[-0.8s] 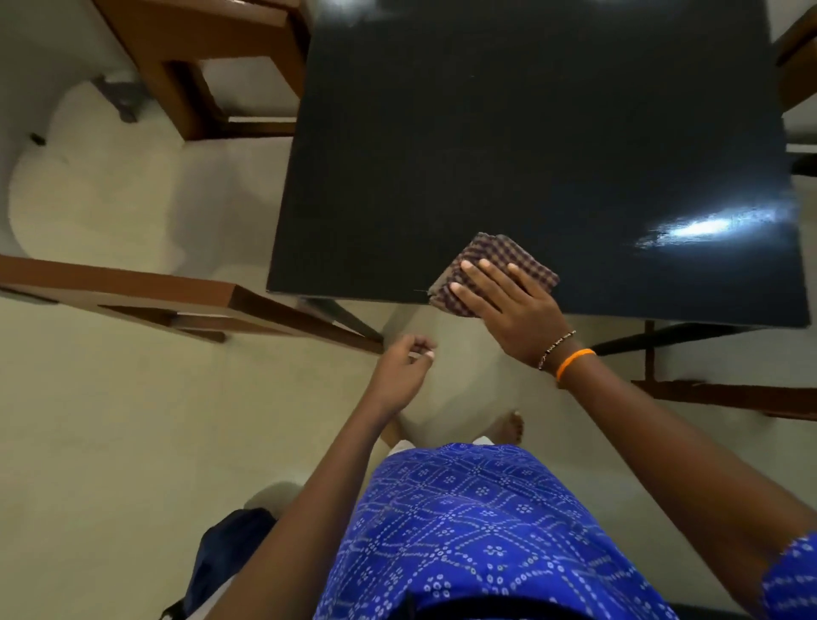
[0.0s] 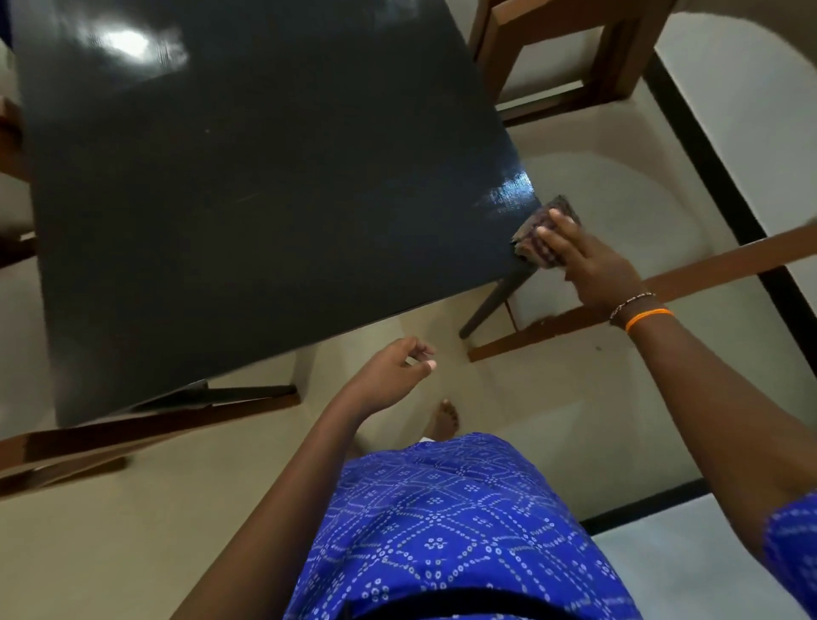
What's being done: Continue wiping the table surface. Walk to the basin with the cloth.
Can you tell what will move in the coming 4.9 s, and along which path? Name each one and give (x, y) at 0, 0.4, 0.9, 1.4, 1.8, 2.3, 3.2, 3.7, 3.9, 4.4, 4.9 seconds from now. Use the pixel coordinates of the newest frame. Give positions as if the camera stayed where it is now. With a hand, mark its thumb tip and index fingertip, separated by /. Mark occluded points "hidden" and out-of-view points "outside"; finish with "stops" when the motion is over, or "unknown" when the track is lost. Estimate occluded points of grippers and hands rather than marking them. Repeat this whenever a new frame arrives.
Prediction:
maroon checkered cloth: (545, 234) (544, 260) (442, 371) (655, 414) outside outside outside outside outside outside outside
left hand: (432, 357)/(435, 349) (427, 344)/(437, 339) (419, 376)/(425, 381) (697, 386)/(689, 400) outside outside outside outside outside outside outside
right hand: (575, 262)/(548, 224) (533, 274)/(568, 250) (452, 386)/(445, 348) (657, 413)/(671, 372) outside outside outside outside outside outside outside

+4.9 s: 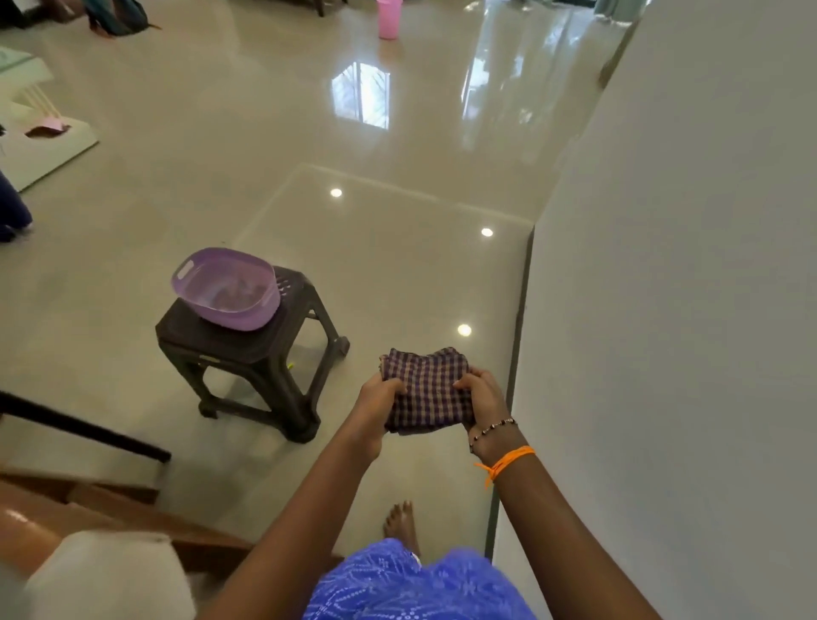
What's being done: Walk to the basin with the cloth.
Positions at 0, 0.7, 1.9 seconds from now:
maroon checkered cloth: (426, 390) (368, 177) (43, 144)
left hand: (401, 389)/(404, 373) (357, 178)/(361, 173) (44, 142)/(38, 153)
right hand: (456, 390)/(449, 375) (387, 174)/(380, 169) (51, 139)/(32, 131)

